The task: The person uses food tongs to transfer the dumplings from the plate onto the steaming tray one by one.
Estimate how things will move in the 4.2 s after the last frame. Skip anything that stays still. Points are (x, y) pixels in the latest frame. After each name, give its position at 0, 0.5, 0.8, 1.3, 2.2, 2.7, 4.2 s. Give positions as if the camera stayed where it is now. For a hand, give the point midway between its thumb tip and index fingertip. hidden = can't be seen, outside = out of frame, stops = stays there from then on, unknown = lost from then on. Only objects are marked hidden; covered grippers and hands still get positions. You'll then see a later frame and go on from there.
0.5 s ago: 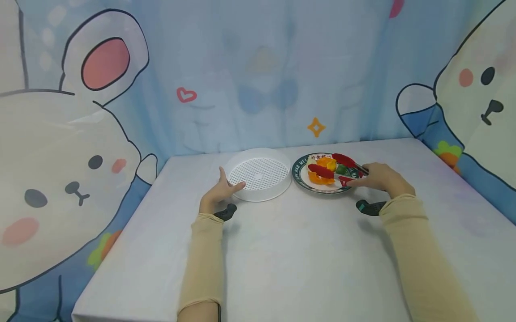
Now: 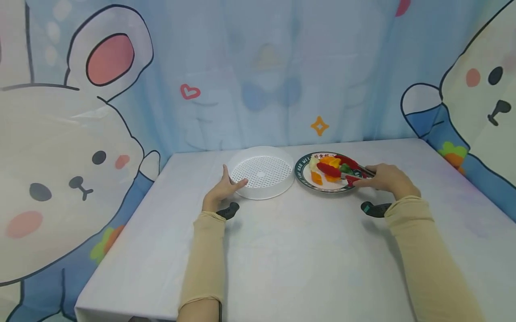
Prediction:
red-tipped food tongs: (348, 171) (347, 170) (345, 169) (347, 163) (326, 148) (288, 162) (280, 177)
yellow dumpling: (335, 163) (336, 162) (336, 161) (336, 155) (312, 134) (277, 151) (282, 178)
right hand: (371, 177) (373, 175) (371, 174) (372, 169) (349, 156) (318, 167) (309, 180)

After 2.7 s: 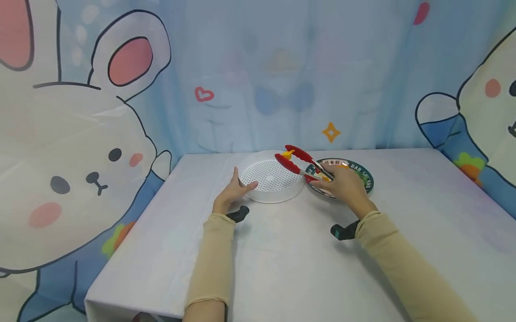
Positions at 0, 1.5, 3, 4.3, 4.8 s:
red-tipped food tongs: (305, 165) (293, 179) (355, 183) (356, 183) (352, 169)
yellow dumpling: (288, 155) (292, 182) stops
right hand: (329, 173) (319, 186) (385, 185) (384, 187) (380, 178)

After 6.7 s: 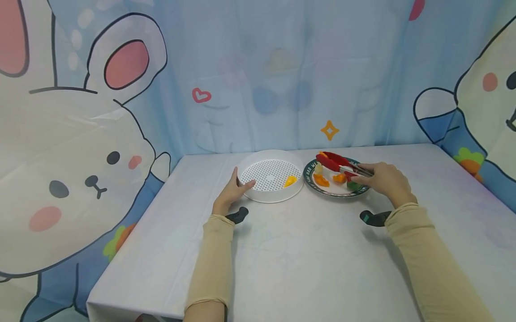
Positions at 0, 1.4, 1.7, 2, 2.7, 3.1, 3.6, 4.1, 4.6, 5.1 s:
red-tipped food tongs: (343, 166) (297, 177) (306, 172) (333, 163) (365, 183) (361, 182) (360, 181) (359, 174) (352, 156) (306, 151)
orange dumpling: (322, 156) (260, 183) stops
orange dumpling: (339, 179) (339, 179) (339, 179) (339, 179) (339, 179) (339, 179) (341, 177) (341, 167) (334, 145) (287, 137)
right hand: (366, 173) (324, 184) (333, 178) (360, 171) (393, 186) (389, 186) (387, 186) (386, 179) (375, 162) (332, 163)

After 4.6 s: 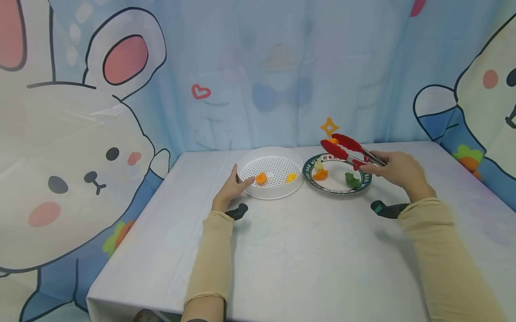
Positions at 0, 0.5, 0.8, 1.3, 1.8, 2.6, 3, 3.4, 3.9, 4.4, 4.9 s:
red-tipped food tongs: (352, 153) (306, 148) (290, 174) (290, 175) (306, 155) (362, 152) (363, 173) (357, 179) (353, 177) (354, 175) (353, 169)
orange dumpling: (334, 141) (287, 133) (263, 176) stops
right hand: (375, 159) (332, 160) (318, 179) (317, 182) (333, 164) (388, 158) (390, 177) (385, 182) (382, 183) (381, 181) (377, 177)

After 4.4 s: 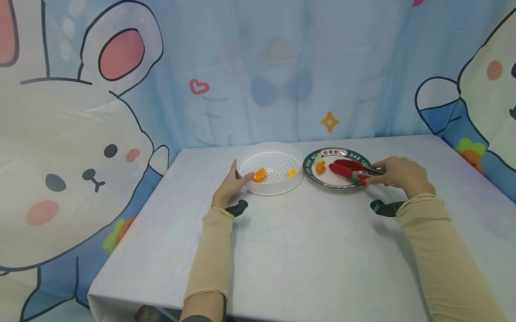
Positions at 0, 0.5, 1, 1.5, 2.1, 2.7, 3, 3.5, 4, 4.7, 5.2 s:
red-tipped food tongs: (355, 171) (353, 164) (353, 163) (365, 176) (354, 161) (301, 160) (297, 170) (299, 168) (331, 160) (343, 174) (345, 176)
green dumpling: (350, 174) (350, 174) (350, 174) (344, 170) (303, 175) (272, 178) (259, 180) stops
right hand: (382, 176) (378, 172) (381, 170) (392, 179) (379, 167) (327, 167) (324, 176) (328, 172) (358, 165) (371, 177) (370, 178)

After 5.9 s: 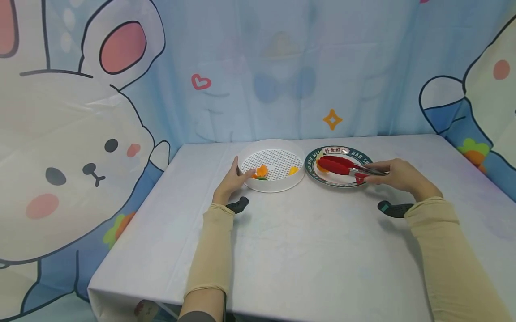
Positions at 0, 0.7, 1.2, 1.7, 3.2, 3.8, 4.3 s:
red-tipped food tongs: (349, 168) (352, 157) (349, 156) (359, 175) (320, 139) (292, 169) (293, 167)
orange dumpling: (322, 165) (323, 153) (334, 170) (333, 170) (299, 121) (249, 166) (249, 166)
right hand: (375, 173) (376, 164) (375, 163) (386, 178) (344, 153) (319, 177) (320, 178)

